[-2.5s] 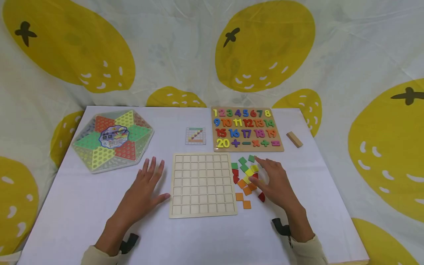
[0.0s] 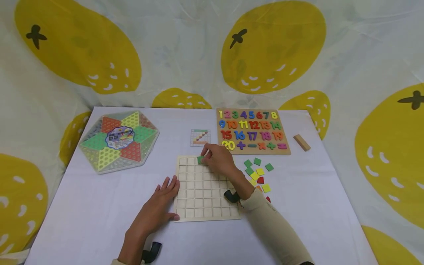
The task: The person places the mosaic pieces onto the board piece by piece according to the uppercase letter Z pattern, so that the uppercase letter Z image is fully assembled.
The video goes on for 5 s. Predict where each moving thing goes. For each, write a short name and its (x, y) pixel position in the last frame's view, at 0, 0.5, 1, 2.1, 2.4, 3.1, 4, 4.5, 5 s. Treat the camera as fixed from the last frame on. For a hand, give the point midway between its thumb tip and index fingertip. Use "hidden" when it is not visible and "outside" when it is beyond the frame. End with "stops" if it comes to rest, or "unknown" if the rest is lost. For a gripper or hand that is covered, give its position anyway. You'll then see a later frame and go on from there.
green square tile: (201, 160) (190, 161) stops
green square tile: (248, 163) (248, 163) (248, 163) (248, 163) (246, 164) (222, 161) (197, 161) stops
right hand: (206, 159) (195, 160) (196, 161) (253, 163) (251, 164) (227, 161) (203, 160) (210, 160) (242, 163)

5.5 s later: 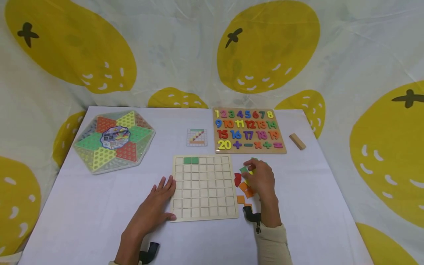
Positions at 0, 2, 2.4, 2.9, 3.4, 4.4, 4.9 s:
green square tile: (244, 170) (202, 161) stops
green square tile: (254, 161) (254, 161) (254, 161) (254, 161) (255, 161) (231, 162) (213, 161)
right hand: (248, 170) (208, 160) (208, 160) (236, 156) (258, 161) (236, 161) (219, 160)

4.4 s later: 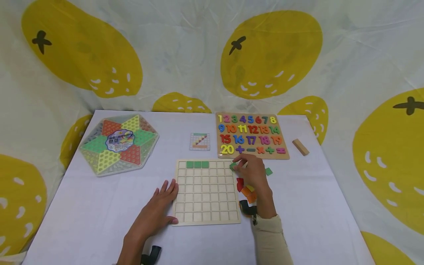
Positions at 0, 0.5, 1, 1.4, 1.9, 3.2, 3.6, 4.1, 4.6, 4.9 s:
green square tile: (234, 166) (216, 165) stops
green square tile: (268, 172) (268, 172) (268, 172) (268, 172) (268, 172) (251, 167) (231, 165) (220, 164) stops
right hand: (238, 165) (221, 164) (218, 165) (225, 166) (263, 166) (256, 166) (237, 164) (226, 163) (234, 165) (245, 173)

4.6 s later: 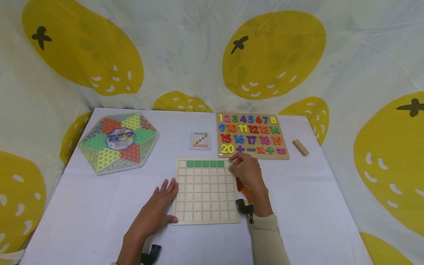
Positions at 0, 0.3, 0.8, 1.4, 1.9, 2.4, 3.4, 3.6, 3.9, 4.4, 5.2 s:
red quarter-circle tile: (239, 180) (239, 180) (241, 179) (231, 174) (221, 171) stops
yellow square tile: (259, 175) (259, 175) (259, 175) (259, 175) (259, 175) (259, 175) (259, 175) (259, 175) (259, 175) (239, 173) (213, 171)
right hand: (234, 165) (245, 172) (246, 182) (233, 174) (222, 169) (225, 170) (265, 174) (264, 176) (263, 176) (244, 171) (219, 170)

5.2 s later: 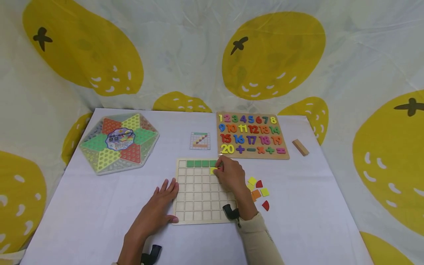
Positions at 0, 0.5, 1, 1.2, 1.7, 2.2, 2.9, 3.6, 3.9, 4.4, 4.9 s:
red quarter-circle tile: (239, 187) (239, 187) (239, 187) (239, 186) (240, 187) (236, 182) (214, 176) stops
right hand: (219, 170) (223, 170) (245, 178) (243, 186) (244, 191) (239, 185) (216, 179) (216, 177) (216, 177) (227, 176) (259, 178)

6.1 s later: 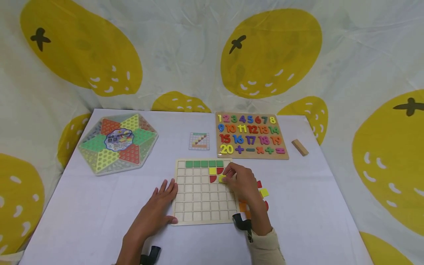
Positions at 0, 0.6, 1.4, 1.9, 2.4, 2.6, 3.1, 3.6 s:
yellow square tile: (222, 178) (205, 178) stops
red quarter-circle tile: (259, 184) (259, 184) (259, 184) (259, 184) (257, 183) (253, 182) (235, 180) (216, 181)
right hand: (227, 178) (211, 178) (225, 177) (260, 179) (262, 186) (257, 184) (240, 181) (220, 183)

